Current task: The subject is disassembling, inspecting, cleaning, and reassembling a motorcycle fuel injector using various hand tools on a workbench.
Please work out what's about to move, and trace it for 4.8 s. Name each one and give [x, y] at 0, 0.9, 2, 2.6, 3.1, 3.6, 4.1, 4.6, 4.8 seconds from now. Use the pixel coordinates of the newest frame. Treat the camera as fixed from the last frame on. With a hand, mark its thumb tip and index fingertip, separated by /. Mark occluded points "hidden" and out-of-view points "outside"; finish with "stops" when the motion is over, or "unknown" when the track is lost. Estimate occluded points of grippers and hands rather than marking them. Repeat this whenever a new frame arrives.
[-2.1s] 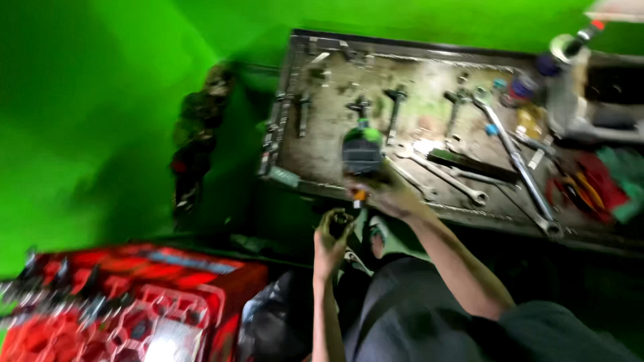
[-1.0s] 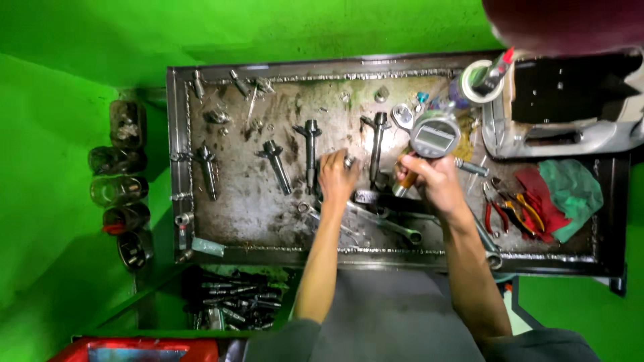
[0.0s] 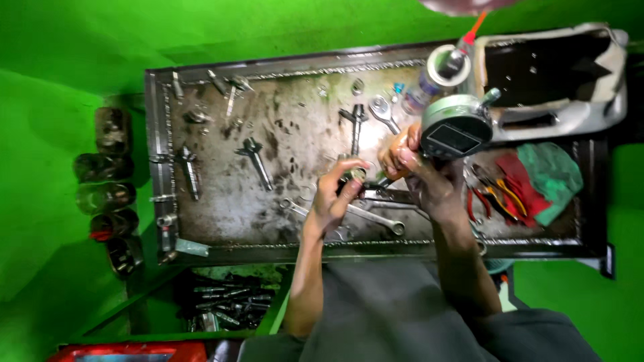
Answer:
digital dial gauge with orange stem: [448, 133] [440, 156] [483, 127] [451, 134] [436, 137] [416, 169] [415, 156] [422, 153] [423, 155]
small cylindrical metal injector cap: [342, 164] [342, 164] [342, 164] [342, 164] [337, 159] [364, 196] [368, 208] stops
dark steel fuel injector body: [351, 181] [370, 199] [342, 172] [312, 142] [305, 152] stops
left hand: [359, 180]/[368, 163] [383, 195]/[390, 190] [347, 179]/[352, 158] [320, 153]/[306, 129] [343, 165]/[342, 169] [381, 205]/[382, 186] [386, 230]/[389, 204] [389, 233]/[388, 211] [388, 233]/[388, 212]
right hand: [401, 156]/[407, 147] [392, 172]/[403, 172] [436, 133]/[449, 130] [413, 145]/[422, 142] [399, 147]/[408, 147] [366, 182]/[371, 185] [373, 179]/[381, 178] [377, 177]/[387, 173] [379, 178]/[390, 174]

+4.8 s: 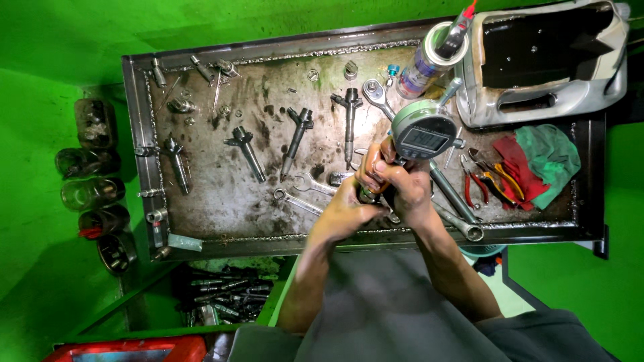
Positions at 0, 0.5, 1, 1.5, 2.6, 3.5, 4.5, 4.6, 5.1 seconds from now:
digital dial gauge with orange stem: [420, 138] [417, 139] [395, 146] [374, 160] [389, 188] [368, 156] [304, 208] [275, 234] [231, 265]
small cylindrical metal injector cap: [367, 193] [366, 196] [349, 205] [337, 223] [324, 224] [330, 229] [262, 313] [242, 332] [231, 340]
left hand: [385, 221]/[384, 199] [378, 224]/[388, 199] [375, 222]/[374, 191] [370, 227]/[370, 204] [355, 212]/[340, 184] [360, 230]/[355, 209] [318, 281]/[309, 273] [299, 295]/[285, 278] [287, 297]/[264, 277]
right hand: [374, 164]/[385, 159] [363, 165]/[372, 163] [361, 175]/[360, 183] [341, 195]/[352, 183] [339, 210]/[350, 202] [336, 185]/[339, 179] [277, 246]/[273, 226] [258, 267]/[260, 250] [223, 289]/[225, 286]

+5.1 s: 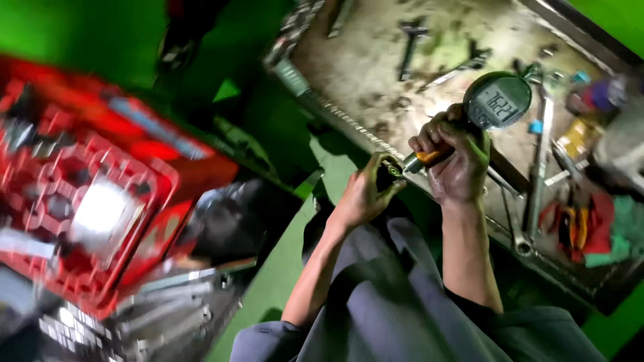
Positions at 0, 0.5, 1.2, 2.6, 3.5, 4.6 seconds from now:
digital dial gauge with orange stem: [489, 109] outside outside outside outside outside
small cylindrical metal injector cap: [391, 171] [471, 111] [513, 101] stops
dark steel fuel injector body: [455, 69] [455, 69] [473, 76] [507, 138] stops
left hand: [403, 188]/[397, 159] [452, 123]/[456, 112] [481, 83]/[498, 52] [530, 142]/[532, 140] [537, 144]/[547, 132] [530, 144]/[526, 144]
right hand: [443, 125]/[444, 124] [594, 112]/[605, 113] [611, 118]/[620, 122] [638, 98]/outside [633, 102]/outside [593, 104]/[603, 112]

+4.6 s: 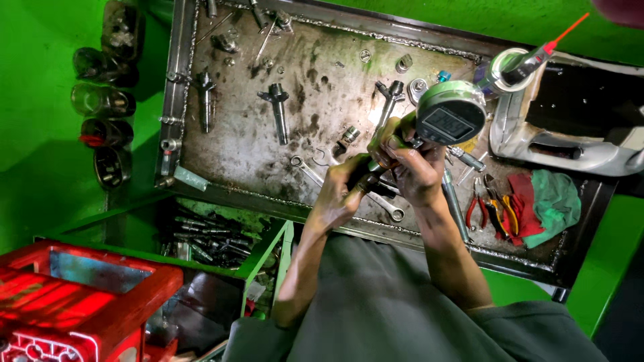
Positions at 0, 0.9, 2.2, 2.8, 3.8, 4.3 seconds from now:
digital dial gauge with orange stem: [446, 118] outside outside hidden hidden hidden
dark steel fuel injector body: [364, 175] outside outside [234, 247] [344, 163] [344, 168]
spray can with red straw: [497, 75] [497, 75] [497, 75] [497, 75] [376, 213] [374, 209]
left hand: [374, 178]/[375, 174] [145, 332]/[130, 324] [140, 316]/[113, 315] [286, 212]/[267, 158] [362, 148]/[351, 151] [364, 151]/[352, 156]
right hand: [386, 142]/[399, 143] [62, 314]/[66, 295] outside/[68, 333] [271, 214]/[265, 173] [356, 229]/[359, 190] [363, 225]/[361, 186]

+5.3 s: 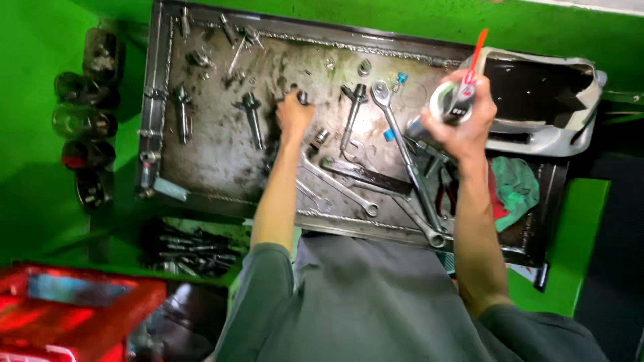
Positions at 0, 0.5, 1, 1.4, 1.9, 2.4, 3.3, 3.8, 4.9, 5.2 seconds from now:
spray can with red straw: [443, 109] [434, 80] [439, 86] stops
tiny metal spring: hidden hidden hidden hidden [312, 104] [332, 115] [329, 124] [327, 130] [321, 125] [322, 124]
left hand: [309, 104]/[307, 97] [296, 82]/[304, 72] [296, 82]/[301, 73] [301, 120]/[302, 118] [319, 118]/[319, 115] [331, 128]/[334, 120] [332, 146]/[335, 146] [332, 138]/[332, 138] [326, 135]/[329, 133] [328, 133]/[329, 132]
right hand: [419, 112]/[452, 79] [415, 73]/[457, 48] [418, 80]/[431, 79] [311, 86]/[311, 83] [324, 112]/[327, 111] [341, 126]/[341, 126] [336, 146]/[336, 138] [330, 140]/[335, 134] stops

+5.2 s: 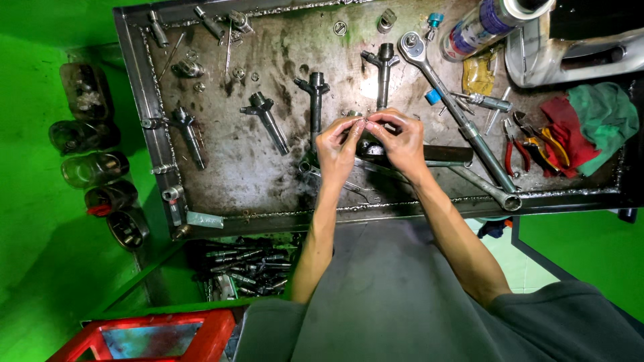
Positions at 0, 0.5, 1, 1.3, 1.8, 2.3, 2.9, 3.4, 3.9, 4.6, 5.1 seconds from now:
small cylindrical metal injector cap: [353, 115] [353, 115] [353, 115] [352, 119] [352, 132] [356, 136] [357, 136] [359, 135] [396, 119] [381, 139] [378, 160]
dark steel fuel injector body: [316, 107] [316, 107] [316, 107] [316, 107] [316, 107] [316, 107] [316, 107] [316, 107] [321, 97] [354, 147] [363, 169]
tiny metal spring: [364, 120] [362, 118] [362, 123] [363, 127] [363, 133] hidden hidden hidden hidden hidden hidden
left hand: [363, 122]/[364, 120] [362, 123]/[362, 120] [352, 123]/[343, 111] [365, 124]/[353, 117] [357, 143]/[355, 121] [362, 146]/[363, 124] [360, 146]/[358, 125] [361, 152]/[351, 125] [334, 99]/[323, 100] [357, 161]/[350, 131] [365, 182]/[367, 180]
right hand: [363, 125]/[367, 120] [364, 123]/[367, 117] [370, 118]/[371, 115] [383, 115]/[385, 111] [362, 137]/[366, 129] [361, 142]/[365, 135] [366, 140]/[365, 126] [350, 150]/[358, 130] [371, 124]/[380, 123] [391, 146]/[379, 130] [394, 156]/[378, 152]

